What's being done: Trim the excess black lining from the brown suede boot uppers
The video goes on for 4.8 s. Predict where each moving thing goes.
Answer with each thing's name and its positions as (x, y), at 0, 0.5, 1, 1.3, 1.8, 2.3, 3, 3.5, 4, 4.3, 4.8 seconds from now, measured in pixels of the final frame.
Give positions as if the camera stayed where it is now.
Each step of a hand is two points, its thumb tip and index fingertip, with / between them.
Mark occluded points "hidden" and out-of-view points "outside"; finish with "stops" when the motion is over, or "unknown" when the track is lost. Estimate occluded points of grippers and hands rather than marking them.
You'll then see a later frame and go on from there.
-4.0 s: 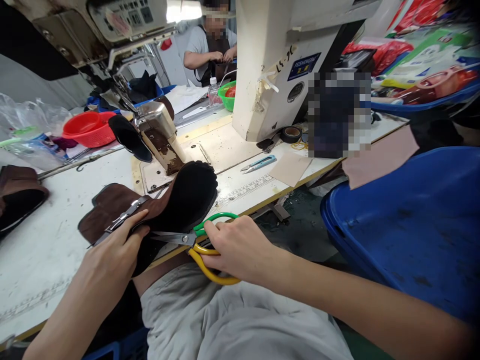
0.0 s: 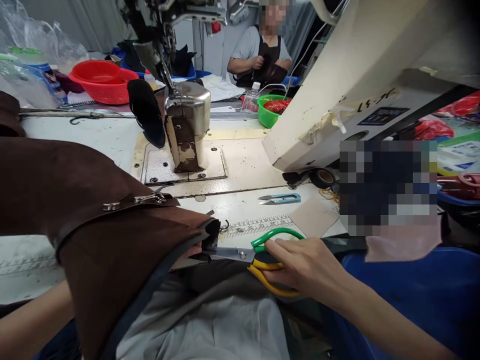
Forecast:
scissors with green and yellow handles: (251, 257) (228, 253) (208, 247) (195, 242) (159, 236) (178, 226) (169, 244) (187, 245) (183, 244) (178, 249) (174, 253)
brown suede boot upper: (103, 216) (100, 212) (84, 171) (46, 186) (7, 195) (86, 159) (92, 174) (104, 181) (120, 177) (121, 178) (115, 179)
right hand: (257, 263)/(274, 262) (240, 267)/(252, 256) (222, 265)/(238, 244) (200, 262)/(215, 241) (166, 257)/(189, 244) (189, 240)/(199, 249) (185, 262)/(189, 249) (208, 262)/(199, 245) (200, 260)/(196, 251) (193, 266)/(192, 255) (188, 270)/(190, 260)

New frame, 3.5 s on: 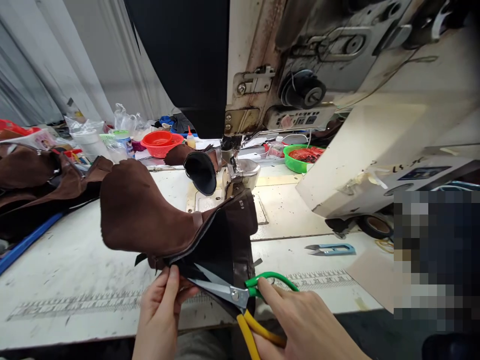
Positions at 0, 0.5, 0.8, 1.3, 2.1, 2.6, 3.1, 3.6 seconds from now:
scissors with green and yellow handles: (244, 298) (240, 296) (235, 302) (231, 307) (225, 313) (243, 307) (232, 313) (264, 321)
left hand: (184, 266)/(184, 273) (179, 265)/(184, 263) (184, 259)/(184, 260) (189, 273)/(182, 271) (172, 274)/(175, 275) (177, 273)/(180, 275) (177, 276)/(179, 281) (177, 275)/(176, 273)
right hand: (268, 324)/(257, 301) (259, 319)/(256, 307) (251, 326)/(251, 312) (246, 330)/(250, 318) (238, 339)/(241, 309) (255, 339)/(260, 331) (232, 347)/(249, 325) (276, 356)/(287, 352)

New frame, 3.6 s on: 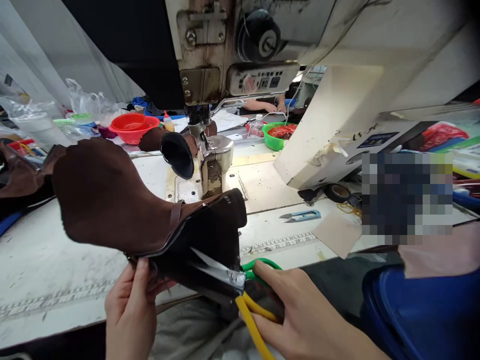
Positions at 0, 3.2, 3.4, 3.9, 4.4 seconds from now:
scissors with green and yellow handles: (241, 282) (282, 237) (292, 262) (287, 258) (284, 250)
brown suede boot upper: (150, 215) hidden (238, 293) (236, 291) (236, 297)
right hand: (250, 307)/(259, 303) (287, 253)/(294, 247) (303, 273)/(312, 263) (294, 262)/(309, 254) (294, 251)/(305, 238)

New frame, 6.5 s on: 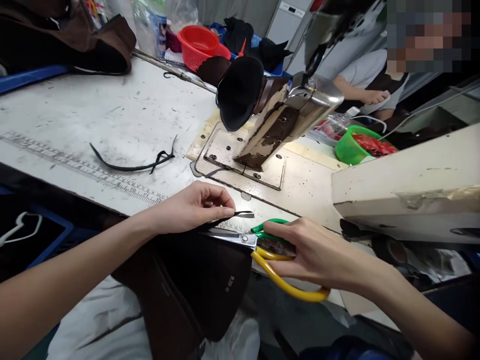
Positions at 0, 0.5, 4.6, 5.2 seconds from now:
scissors with green and yellow handles: (253, 242) (234, 234) (307, 302) (268, 302)
thin black lining strip: (223, 217) (217, 203) hidden hidden
left hand: (241, 212)/(232, 216) (238, 191)/(228, 196) unknown
right hand: (262, 257)/(285, 252) (245, 248)/(263, 243) (328, 346)/(339, 329) unknown

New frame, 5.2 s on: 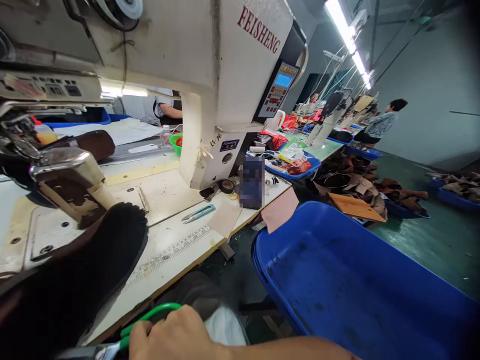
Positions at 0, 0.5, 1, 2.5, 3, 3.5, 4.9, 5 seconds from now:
scissors with green and yellow handles: (173, 298) (160, 330) (121, 308) (98, 272) (34, 338) (114, 276) (91, 293) (95, 301)
brown suede boot upper: hidden outside outside hidden hidden (1, 297) outside outside

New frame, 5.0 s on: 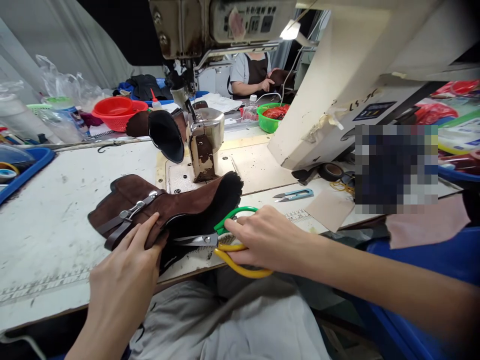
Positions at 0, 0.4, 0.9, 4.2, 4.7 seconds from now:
scissors with green and yellow handles: (215, 241) (211, 246) (210, 249) (264, 252) (254, 249)
right hand: (231, 247)/(240, 237) (225, 258)/(235, 245) (225, 260)/(233, 247) (275, 259)/(288, 250) (259, 251)/(270, 246)

